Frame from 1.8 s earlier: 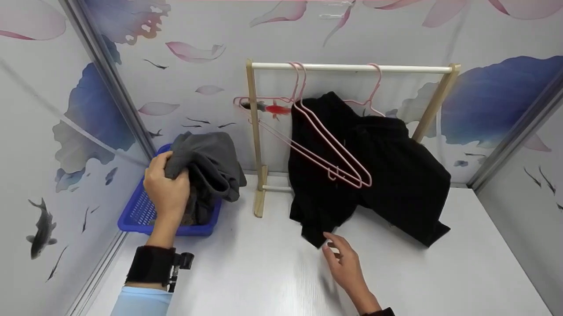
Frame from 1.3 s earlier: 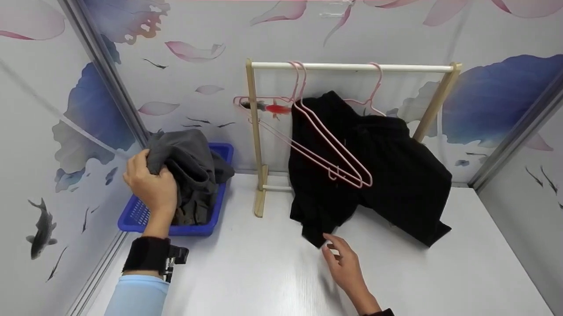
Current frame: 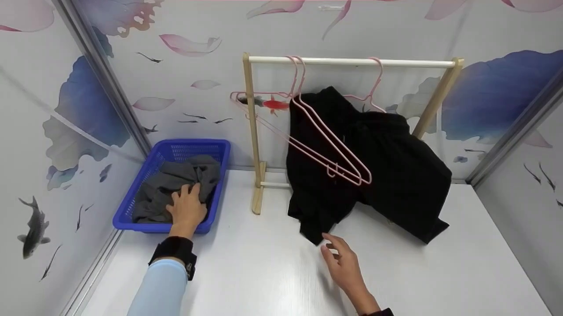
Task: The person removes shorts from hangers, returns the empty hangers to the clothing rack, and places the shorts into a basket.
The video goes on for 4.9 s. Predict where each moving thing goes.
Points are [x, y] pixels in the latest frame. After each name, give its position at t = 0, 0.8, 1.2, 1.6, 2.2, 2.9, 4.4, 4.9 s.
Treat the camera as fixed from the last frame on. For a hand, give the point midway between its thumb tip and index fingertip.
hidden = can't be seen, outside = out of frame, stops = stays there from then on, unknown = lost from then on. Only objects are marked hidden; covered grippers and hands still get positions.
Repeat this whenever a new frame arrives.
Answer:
left hand: [207, 194] [208, 197] [212, 190] [233, 189] [264, 195] [292, 200] [331, 199] [347, 196]
right hand: [326, 239] [331, 240] [344, 231] [360, 223] [372, 219] [379, 214] [414, 163] [419, 153]

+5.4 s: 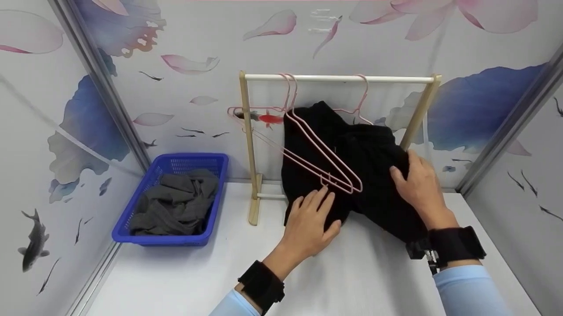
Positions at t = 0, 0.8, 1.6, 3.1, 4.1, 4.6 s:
black shorts: [357, 175] [358, 175] [358, 169] [362, 191] [357, 209] [357, 216]
pink hanger: [356, 113] [356, 115] [368, 108] [378, 140] [372, 162] [366, 173]
left hand: [339, 205] [331, 209] [329, 210] [315, 216] [309, 223] [306, 226]
right hand: [404, 160] [408, 171] [418, 173] [417, 203] [410, 225] [404, 231]

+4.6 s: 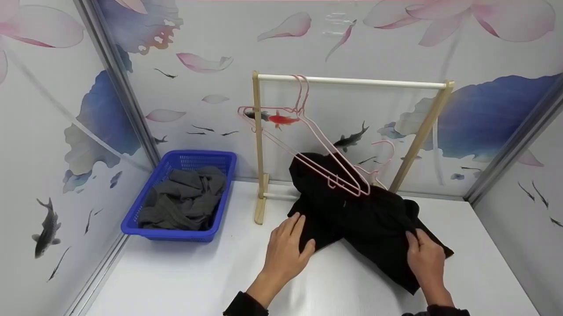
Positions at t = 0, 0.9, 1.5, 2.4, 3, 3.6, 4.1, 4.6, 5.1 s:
black shorts: [362, 219] [359, 231] [354, 237] [349, 245] [344, 248] stops
pink hanger: [374, 176] [360, 190] [351, 197] [336, 209] [327, 214] [322, 217] [319, 221] stops
left hand: [312, 227] [311, 224] [309, 224] [304, 219] [301, 217] [296, 220] [295, 224] [291, 227] [288, 225]
right hand: [410, 236] [402, 247] [396, 252] [389, 256] [385, 258] [382, 259] [379, 259] stops

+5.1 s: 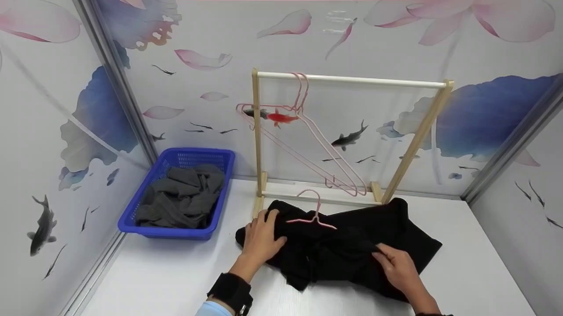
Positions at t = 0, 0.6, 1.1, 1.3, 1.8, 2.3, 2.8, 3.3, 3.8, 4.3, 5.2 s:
pink hanger: [314, 221] [315, 219] [320, 221] [323, 224] [332, 238] [331, 236] [330, 240] [332, 242] stops
left hand: [286, 224] [279, 215] [279, 209] [282, 211] [286, 219] [288, 230] [286, 230] [278, 226] [276, 219] [275, 218] [263, 218]
right hand: [376, 255] [373, 251] [365, 242] [359, 239] [352, 249] [345, 247] [345, 250] [346, 254] stops

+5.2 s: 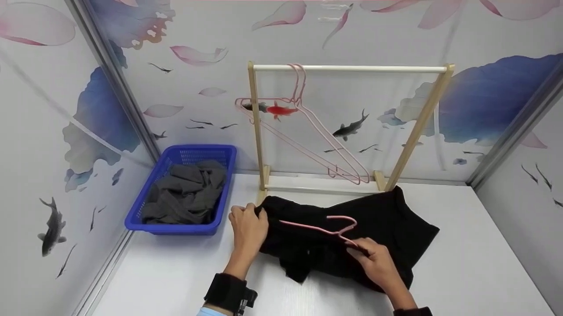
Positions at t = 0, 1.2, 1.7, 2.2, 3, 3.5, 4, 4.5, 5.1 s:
pink hanger: [337, 233] [345, 228] [347, 228] [351, 224] [353, 223] stops
left hand: [266, 211] [263, 197] [258, 198] [258, 202] [259, 203] [260, 204] [259, 207] [270, 213] [273, 215]
right hand: [350, 248] [358, 241] [358, 238] [362, 234] stops

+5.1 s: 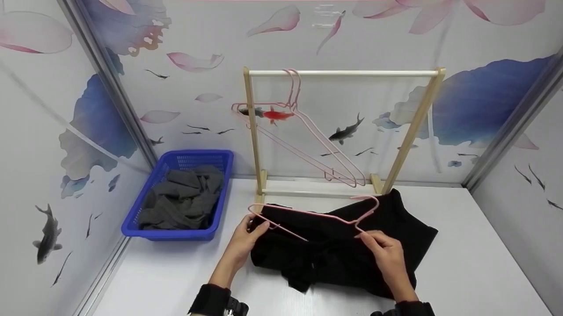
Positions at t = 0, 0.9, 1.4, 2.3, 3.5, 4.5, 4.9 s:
pink hanger: [350, 222] [351, 220] [351, 220] [344, 221] [334, 220] [321, 214] [318, 214]
left hand: [270, 219] [268, 218] [270, 206] [322, 209] [336, 220] [324, 214] [320, 213]

